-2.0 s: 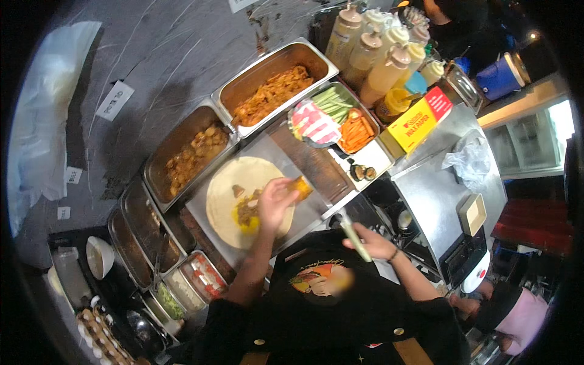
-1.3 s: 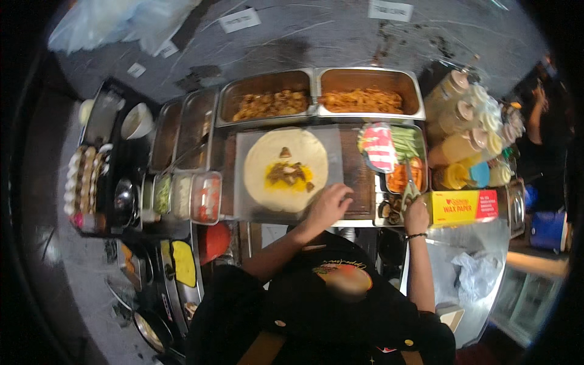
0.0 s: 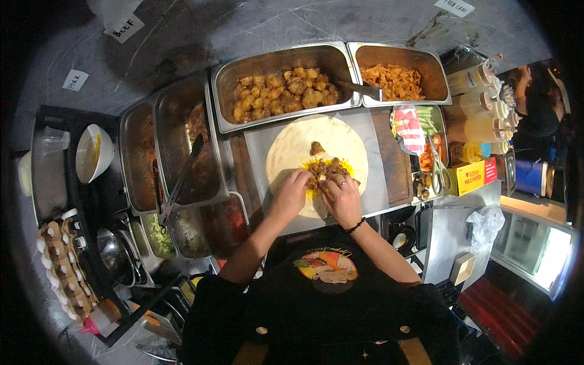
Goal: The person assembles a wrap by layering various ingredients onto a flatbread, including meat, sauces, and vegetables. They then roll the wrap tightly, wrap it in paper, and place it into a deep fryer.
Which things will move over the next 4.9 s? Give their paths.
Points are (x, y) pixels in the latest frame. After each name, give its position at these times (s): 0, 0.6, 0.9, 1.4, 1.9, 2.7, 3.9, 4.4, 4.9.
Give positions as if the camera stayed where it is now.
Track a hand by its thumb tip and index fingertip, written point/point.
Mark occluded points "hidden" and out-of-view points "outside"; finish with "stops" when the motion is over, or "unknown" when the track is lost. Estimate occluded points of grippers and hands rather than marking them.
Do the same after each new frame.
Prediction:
left hand: (305, 188)/(312, 176) (317, 196)/(315, 173) (319, 191)/(318, 172) (316, 190)/(316, 170) (316, 189)/(319, 170) (315, 190)/(318, 172) (330, 188)/(333, 169) (333, 206)/(333, 191) (345, 248)/(341, 244)
right hand: (324, 193)/(325, 184) (334, 193)/(338, 181) (332, 180)/(337, 171) (348, 186)/(352, 174) (349, 184)/(353, 175) (321, 155)/(309, 150) (344, 179)/(344, 173) (395, 222)/(400, 198) (487, 138)/(501, 142)

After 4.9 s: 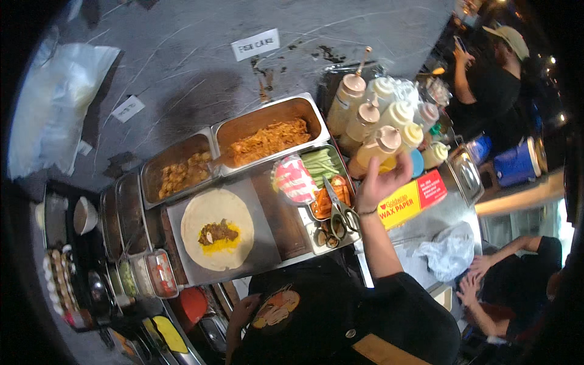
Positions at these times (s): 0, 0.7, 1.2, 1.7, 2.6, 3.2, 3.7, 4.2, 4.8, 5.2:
squeeze bottle of brown sauce: (360, 126) (340, 134) (217, 263) (242, 272) (255, 238) (241, 227) (268, 224) (286, 223) (338, 134) (364, 128)
left hand: (258, 299)/(260, 296) (231, 288)/(230, 284) (245, 280)/(214, 245) (259, 287)/(239, 253) (237, 302)/(244, 294) (217, 298)/(225, 291) (218, 301)/(229, 299) (218, 305)/(230, 301) (237, 292)/(237, 287) (231, 266)/(228, 258)
right hand: (370, 158)/(400, 153) (327, 127)/(357, 120) (208, 269)/(212, 242) (251, 256)/(243, 261) (257, 252)/(249, 229) (245, 235)/(232, 219) (258, 236)/(249, 221) (275, 235)/(265, 219) (326, 136)/(353, 118) (339, 119)/(362, 108)

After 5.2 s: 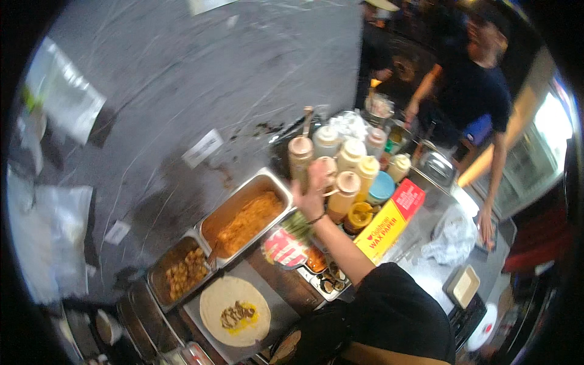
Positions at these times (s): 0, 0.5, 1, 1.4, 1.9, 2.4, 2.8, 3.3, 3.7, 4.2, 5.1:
tall squeeze bottle of tan sauce with dangling cap: (300, 160) (276, 164) (237, 316) (265, 325) (257, 330) (273, 294) (266, 284) (274, 282) (291, 272) (277, 233) (308, 163)
left hand: (259, 338)/(253, 332) (258, 343)/(249, 332) (268, 332)/(229, 311) (287, 350)/(251, 330) (268, 357)/(253, 339) outside/(240, 355) (251, 363)/(243, 352) (254, 360)/(246, 350) (256, 353)/(249, 343) (259, 343)/(252, 336) (281, 363)/(281, 357)
right hand: (294, 183)/(308, 166) (265, 164)/(290, 139) (225, 349)/(196, 299) (249, 349)/(246, 315) (239, 342)/(234, 317) (267, 317)/(249, 302) (261, 308)/(238, 296) (268, 308)/(246, 295) (284, 302)/(263, 286) (257, 253)/(270, 197) (278, 158)/(288, 143)

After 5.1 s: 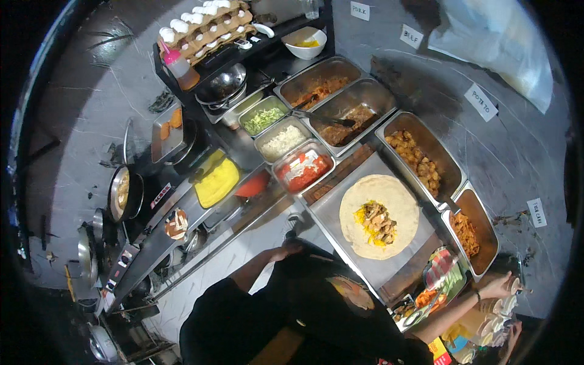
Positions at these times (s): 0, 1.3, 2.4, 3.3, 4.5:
metal serving tongs: (447, 203) (455, 205) (351, 186) (393, 231) (359, 207)
red tomato slices: hidden hidden hidden (382, 215) (338, 179)
left hand: (302, 248)/(302, 242) (281, 222)/(283, 217) (318, 207)/(310, 185) (298, 235)/(302, 228) (293, 222)/(296, 216)
right hand: (512, 272)/(517, 279) (466, 198)/(469, 200) (358, 182)/(358, 177) (408, 247)/(414, 242) (371, 224)/(380, 214)

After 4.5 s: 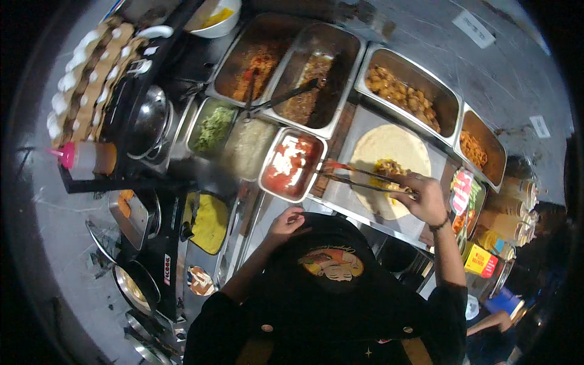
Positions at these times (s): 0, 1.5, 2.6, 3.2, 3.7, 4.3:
metal serving tongs: (367, 178) (419, 199) (422, 201) (292, 157) (271, 143) (285, 156)
red tomato slices: (336, 165) (394, 182) (401, 182) stops
left hand: (303, 219)/(302, 210) (286, 235)/(279, 232) (270, 231)/(264, 228) (263, 198)/(258, 194) (258, 183)/(243, 167) (244, 195)/(235, 189)
right hand: (394, 197)/(396, 181) (434, 219)/(440, 207) (431, 223)/(438, 210) (316, 175)/(322, 159) (280, 151)/(289, 149) (299, 170)/(307, 160)

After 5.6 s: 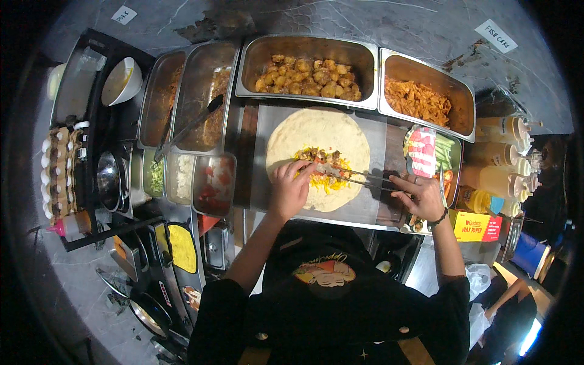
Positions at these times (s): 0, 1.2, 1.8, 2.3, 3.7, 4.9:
metal serving tongs: (370, 180) (354, 186) (206, 174) (225, 184) (226, 188) (370, 94)
left hand: (307, 181)/(315, 164) (276, 198)/(280, 182) (221, 219)/(220, 211) (205, 218)/(204, 211) (220, 209)/(217, 207) (208, 217)/(205, 212)
right hand: (396, 196)/(393, 179) (376, 210)/(376, 188) (212, 186)/(213, 176) (239, 197)/(246, 184) (247, 206)/(251, 185) (365, 74)/(390, 55)

